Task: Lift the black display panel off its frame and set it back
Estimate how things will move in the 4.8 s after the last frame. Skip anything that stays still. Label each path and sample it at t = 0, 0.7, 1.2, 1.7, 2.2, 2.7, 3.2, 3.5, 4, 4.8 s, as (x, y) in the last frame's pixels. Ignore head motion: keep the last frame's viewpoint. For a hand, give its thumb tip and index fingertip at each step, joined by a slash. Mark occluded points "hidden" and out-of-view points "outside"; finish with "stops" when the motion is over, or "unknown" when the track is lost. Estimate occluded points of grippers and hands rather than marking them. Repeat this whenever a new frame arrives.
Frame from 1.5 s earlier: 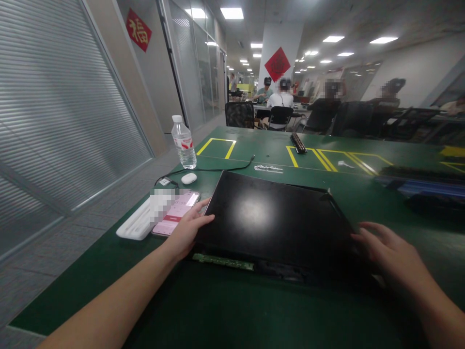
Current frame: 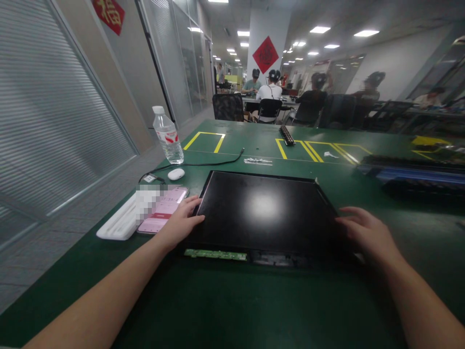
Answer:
left hand: (206, 216)/(207, 202) (205, 219)/(207, 202) (200, 218)/(206, 210) (207, 232)/(210, 208) (205, 244)/(222, 223) (207, 243)/(225, 229) (212, 232)/(216, 212) (207, 222)/(209, 207) (195, 216)/(209, 208) (206, 211)/(205, 197)

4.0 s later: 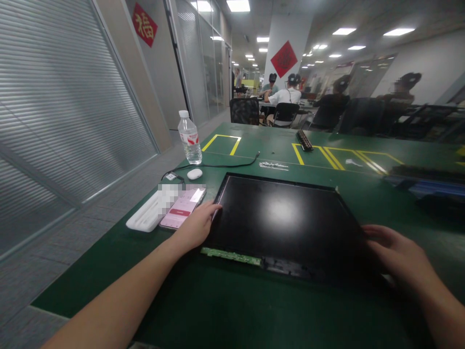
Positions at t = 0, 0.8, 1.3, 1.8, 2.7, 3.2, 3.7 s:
left hand: (211, 216)/(224, 209) (222, 212)/(221, 198) (229, 217)/(224, 199) (231, 218)/(226, 201) (230, 215)/(226, 199) (230, 212)/(227, 191) (229, 213)/(227, 190)

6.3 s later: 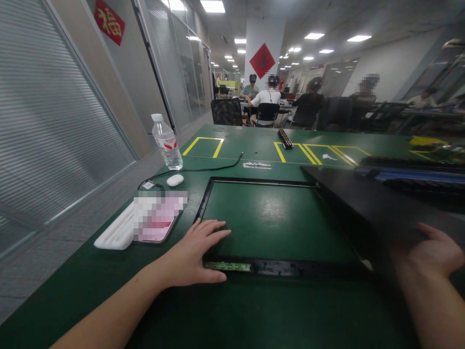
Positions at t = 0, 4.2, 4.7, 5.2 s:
black display panel: (385, 215) (315, 207) (306, 211) (274, 210)
left hand: (223, 279)/(233, 232) (209, 221)/(216, 204) (207, 222)/(219, 207) (185, 210)/(200, 195)

